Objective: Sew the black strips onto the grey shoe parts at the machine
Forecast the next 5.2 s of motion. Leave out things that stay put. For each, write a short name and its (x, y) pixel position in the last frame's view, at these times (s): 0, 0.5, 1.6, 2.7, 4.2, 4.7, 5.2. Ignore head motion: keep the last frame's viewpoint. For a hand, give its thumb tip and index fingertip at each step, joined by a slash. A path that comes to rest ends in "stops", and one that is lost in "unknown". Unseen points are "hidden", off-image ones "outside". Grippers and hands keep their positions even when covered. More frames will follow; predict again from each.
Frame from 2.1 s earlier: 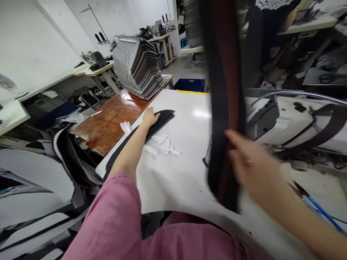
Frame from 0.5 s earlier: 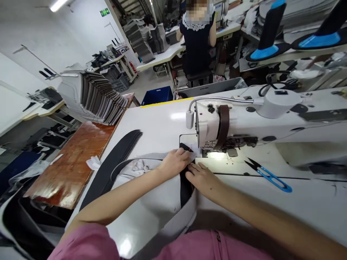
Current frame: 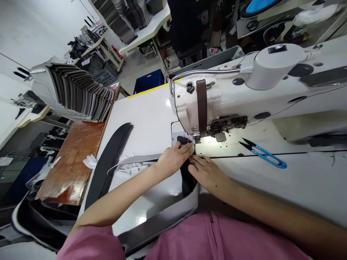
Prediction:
black shoe part with orange piping and grey backing: (188, 201) (192, 197) (199, 186) (192, 188) (194, 181) (200, 186) (199, 177)
curved black strip with grey backing: (134, 160) (135, 167) (165, 179) (166, 190) hidden (183, 144) (184, 140)
left hand: (182, 155)/(192, 148) (182, 151)/(196, 145) (188, 148)/(194, 146) (188, 162)/(198, 145) unknown
right hand: (193, 168)/(192, 170) (197, 163)/(195, 165) (202, 157)/(199, 158) (201, 173)/(197, 165) (200, 171)/(195, 161) (201, 169)/(196, 159) (201, 167)/(196, 158)

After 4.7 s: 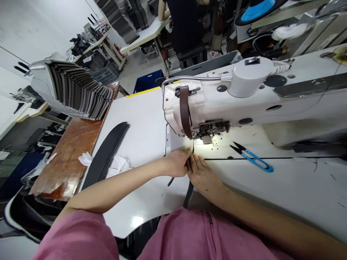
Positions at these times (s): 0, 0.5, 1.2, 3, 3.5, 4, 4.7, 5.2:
black shoe part with orange piping and grey backing: (189, 186) (189, 178) hidden hidden hidden hidden hidden hidden
black shoe part with orange piping and grey backing: hidden hidden hidden outside hidden (142, 173) (152, 189) (185, 197)
curved black strip with grey backing: hidden hidden hidden hidden hidden (92, 172) (93, 157) (147, 137)
left hand: (184, 167)/(193, 149) (186, 162)/(192, 149) (186, 148)/(188, 150) unknown
right hand: (192, 170)/(188, 160) (192, 167)/(188, 159) (191, 165)/(187, 156) outside (207, 189)/(194, 123) (160, 153)/(150, 146) (163, 146)/(162, 147) (186, 164)/(185, 163)

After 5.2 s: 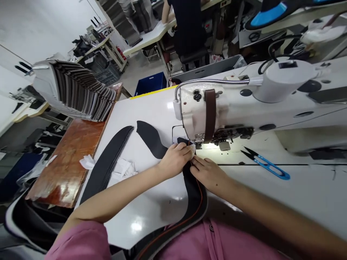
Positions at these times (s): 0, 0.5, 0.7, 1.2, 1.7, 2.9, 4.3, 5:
black shoe part with orange piping and grey backing: (195, 205) (198, 205) (199, 205) (202, 201) (203, 198) (185, 194) (199, 194) (197, 176)
curved black strip with grey backing: (153, 141) (156, 141) (156, 141) (160, 141) (159, 139) (163, 150) (178, 179) hidden
left hand: (187, 158)/(192, 153) (190, 156)/(194, 151) (191, 155)/(194, 151) (195, 152)/(197, 151) (187, 152)/(191, 152) (194, 160)/(197, 151) (194, 165)/(199, 158) (195, 164)/(200, 159)
right hand: (195, 169)/(193, 169) (196, 168)/(194, 168) (197, 168)/(195, 168) (201, 164)/(200, 166) (206, 169)/(203, 167) (200, 177)/(195, 167) (203, 180)/(197, 172) (203, 176)/(199, 167)

